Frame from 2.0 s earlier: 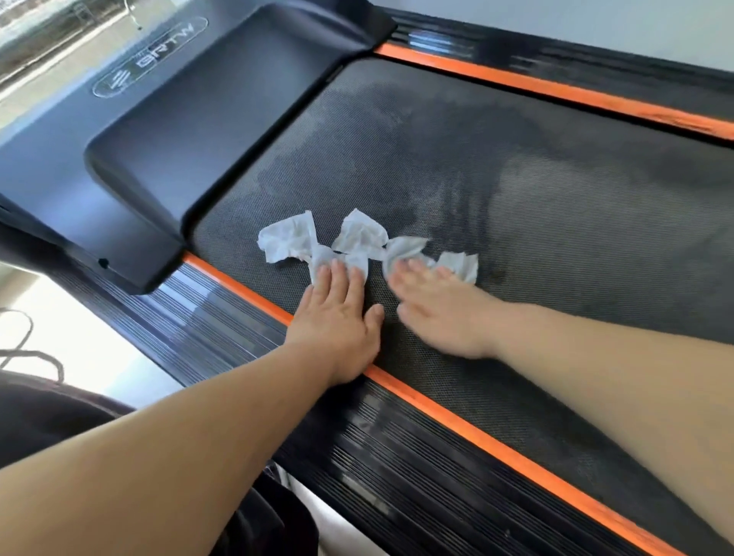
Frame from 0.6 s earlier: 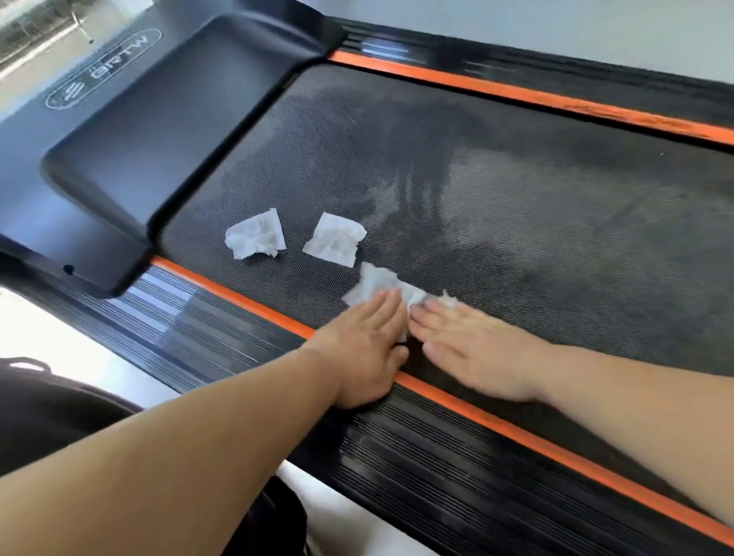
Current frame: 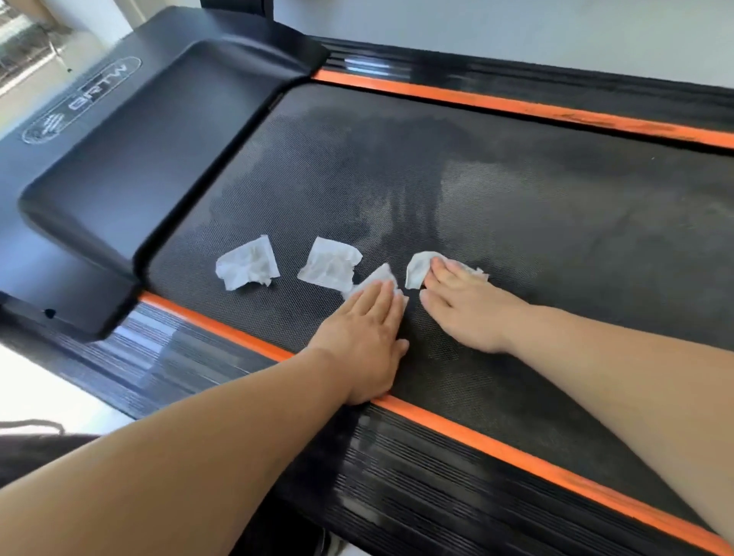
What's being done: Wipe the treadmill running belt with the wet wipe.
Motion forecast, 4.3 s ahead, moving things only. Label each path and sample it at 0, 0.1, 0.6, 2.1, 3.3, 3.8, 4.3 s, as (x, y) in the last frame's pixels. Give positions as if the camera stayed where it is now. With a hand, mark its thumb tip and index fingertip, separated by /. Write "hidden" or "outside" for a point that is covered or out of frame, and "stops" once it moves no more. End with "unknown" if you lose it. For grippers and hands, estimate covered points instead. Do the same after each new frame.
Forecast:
white wet wipe: (376, 288) (386, 274) (379, 227) (359, 270) (351, 278) (319, 252) (413, 229)
white wet wipe: (438, 271) (435, 253) (420, 218) (409, 259) (443, 235) (491, 224) (522, 216)
white wet wipe: (330, 264) (330, 264) (330, 264) (330, 264) (312, 253) (297, 233) hidden
left hand: (409, 334)/(403, 285) (417, 323)/(417, 276) (399, 255)/(395, 221) (385, 298)/(371, 270) (341, 284)/(328, 239) (350, 269)/(332, 239) (426, 248)/(427, 220)
right hand: (420, 289)/(424, 265) (414, 269)/(416, 247) (416, 238)/(416, 218) (402, 281)/(402, 252) (408, 278)/(400, 236) (441, 245)/(450, 221) (485, 223)/(487, 205)

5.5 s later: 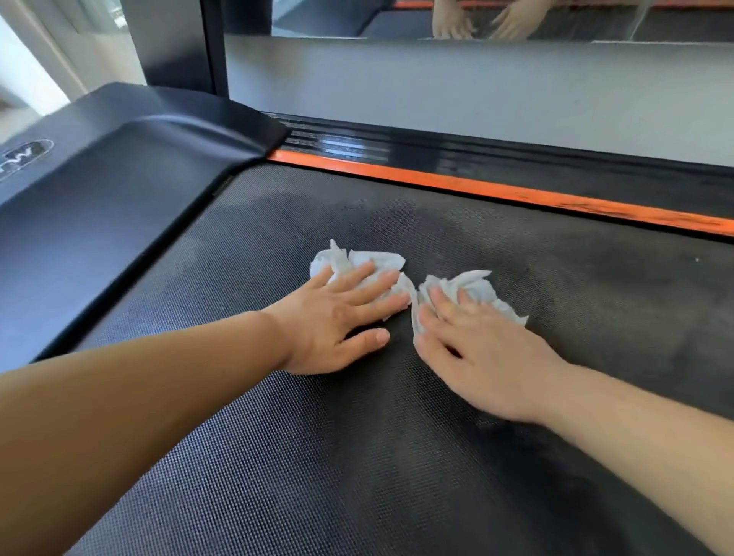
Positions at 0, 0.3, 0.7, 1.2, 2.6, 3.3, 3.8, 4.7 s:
white wet wipe: (359, 273) (328, 216) (289, 195) (403, 219) (530, 428) (431, 452) outside (449, 551)
white wet wipe: (464, 302) (438, 242) (377, 228) (482, 235) (669, 472) (685, 466) outside outside
left hand: (385, 329)/(404, 289) (353, 242)/(359, 215) (336, 210)/(327, 193) (425, 259)/(432, 227) (585, 548)/(570, 445) outside/(496, 458) outside (414, 550)/(407, 485)
right hand: (420, 331)/(414, 295) (403, 245)/(404, 228) (369, 241)/(368, 216) (455, 257)/(452, 232) (633, 550)/(579, 436) (646, 509)/(623, 422) outside outside

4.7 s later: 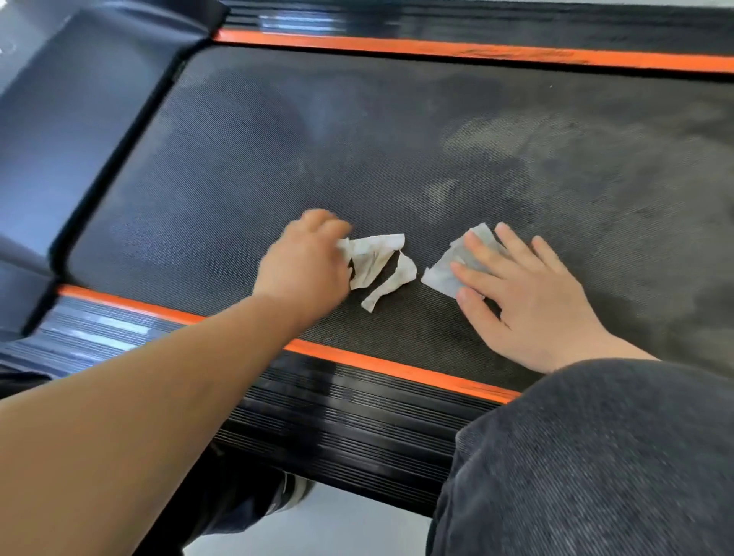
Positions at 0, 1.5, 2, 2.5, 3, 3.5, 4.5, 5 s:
white wet wipe: (356, 258) (394, 214) (428, 227) (414, 227) (416, 212) (411, 211) (351, 292) (391, 276)
left hand: (333, 253)/(332, 231) (371, 201)/(388, 206) (340, 216)/(336, 221) (398, 189)/(384, 177) (392, 184)/(396, 199) (361, 230)/(364, 211) (353, 316)/(359, 298) (387, 312)/(409, 267)
right hand: (465, 291)/(459, 273) (430, 196)/(430, 178) (472, 223)/(457, 203) (398, 188)/(380, 216) (421, 189)/(426, 188) (437, 190)/(443, 188) (451, 281)/(456, 254) (434, 291)/(440, 244)

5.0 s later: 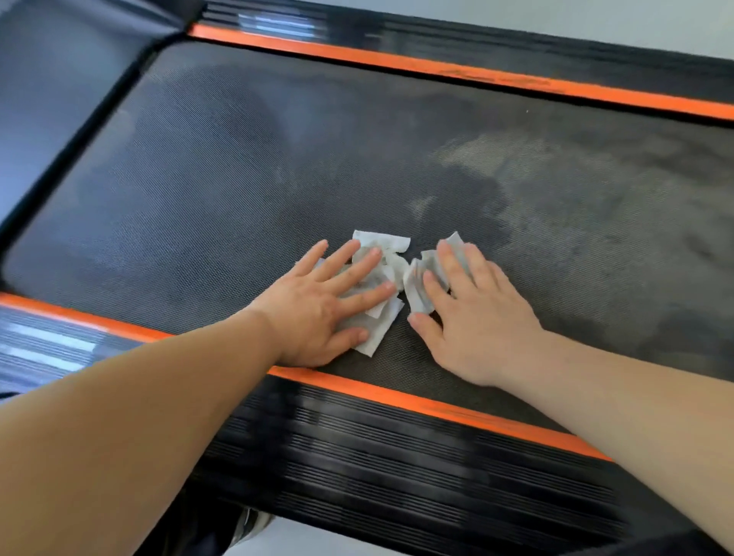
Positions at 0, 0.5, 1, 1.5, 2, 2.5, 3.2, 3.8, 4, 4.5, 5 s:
white wet wipe: (369, 292) (363, 261) (364, 303) (366, 327) (381, 329) (389, 330) (445, 358) (416, 336) (414, 336) (388, 304) (390, 299)
white wet wipe: (436, 275) (486, 283) (495, 342) (530, 313) (473, 345) (484, 353) (563, 319) (531, 321) (529, 323) (582, 302) (521, 302)
left hand: (364, 330)/(387, 284) (381, 291)/(379, 247) (378, 337)/(378, 284) (389, 355)/(408, 295) (377, 340)/(384, 294) (398, 378)/(410, 319) (449, 410)/(446, 343) (442, 426)/(464, 368) (427, 411)/(439, 347) (424, 363)/(401, 295) (443, 318)/(439, 281)
right hand: (413, 311)/(420, 262) (423, 304)/(457, 269) (435, 386)/(450, 327) (460, 330)/(500, 296) (439, 379)/(447, 323) (442, 410)/(444, 342) (484, 345)/(521, 305) (465, 364)/(493, 304) (457, 377)/(479, 310) (507, 309)/(555, 287) (459, 338)/(480, 288)

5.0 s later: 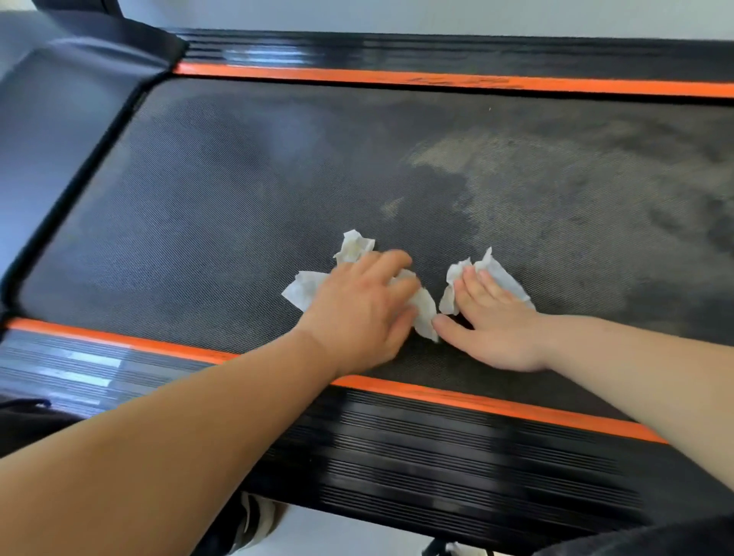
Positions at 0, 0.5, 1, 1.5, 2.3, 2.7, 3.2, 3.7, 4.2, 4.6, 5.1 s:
white wet wipe: (361, 292) (388, 314) (397, 284) (416, 295) (428, 310) (468, 334) (431, 321) (486, 337) (475, 327) (475, 333) (491, 362)
white wet wipe: (482, 284) (473, 285) (521, 250) (492, 279) (526, 302) (541, 337) (607, 338) (555, 338) (549, 338) (585, 358) (532, 369)
left hand: (410, 305)/(407, 272) (394, 337)/(415, 293) (410, 286)/(415, 246) (433, 305)/(440, 265) (443, 325)/(447, 282) (459, 347)/(466, 297) (426, 328)/(418, 287) (477, 334)/(497, 295) (471, 355)/(486, 321) (464, 350)/(477, 294) (483, 357)/(485, 352)
right hand: (427, 322)/(451, 277) (412, 336)/(436, 279) (458, 272)/(497, 241) (446, 319)/(461, 273) (502, 322)/(490, 307) (514, 370)/(497, 329) (557, 357)/(562, 336) (561, 355)/(533, 349) (522, 372)/(517, 333) (567, 366)/(557, 366) (532, 375)/(534, 373)

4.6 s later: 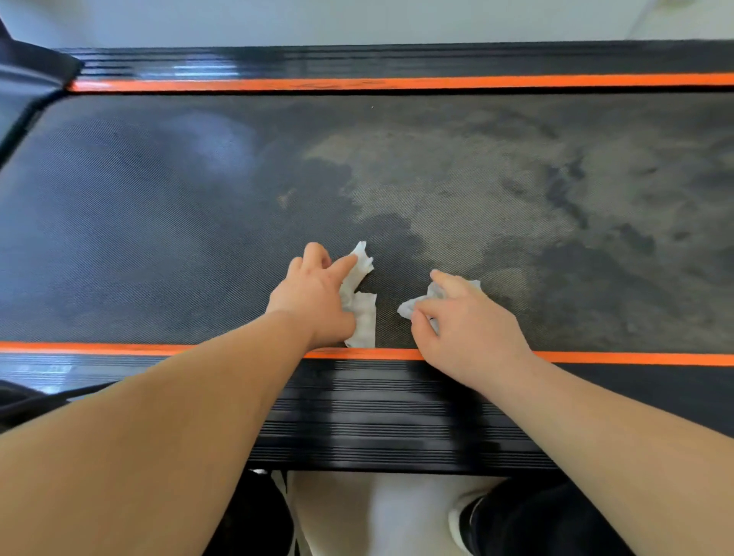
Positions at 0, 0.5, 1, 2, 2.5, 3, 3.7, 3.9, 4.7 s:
white wet wipe: (356, 296) (370, 319) (357, 303) (362, 294) (331, 278) (358, 273) (280, 192) (324, 222) (330, 184)
white wet wipe: (436, 300) (403, 319) (454, 316) (439, 313) (473, 305) (446, 285) (381, 190) (344, 207) (381, 173)
left hand: (345, 311)/(355, 262) (364, 316)/(363, 310) (349, 300)/(351, 297) (354, 291)/(359, 280) (318, 275)/(322, 277) (333, 265)/(332, 257) (266, 200)/(268, 187) (306, 229)/(323, 218) (311, 183)/(316, 157)
right hand: (418, 307)/(420, 312) (403, 324)/(405, 322) (446, 320)/(459, 313) (434, 321)/(446, 302) (474, 308)/(474, 301) (449, 288)/(454, 283) (385, 190)/(395, 187) (343, 207)/(343, 201) (386, 167)/(379, 163)

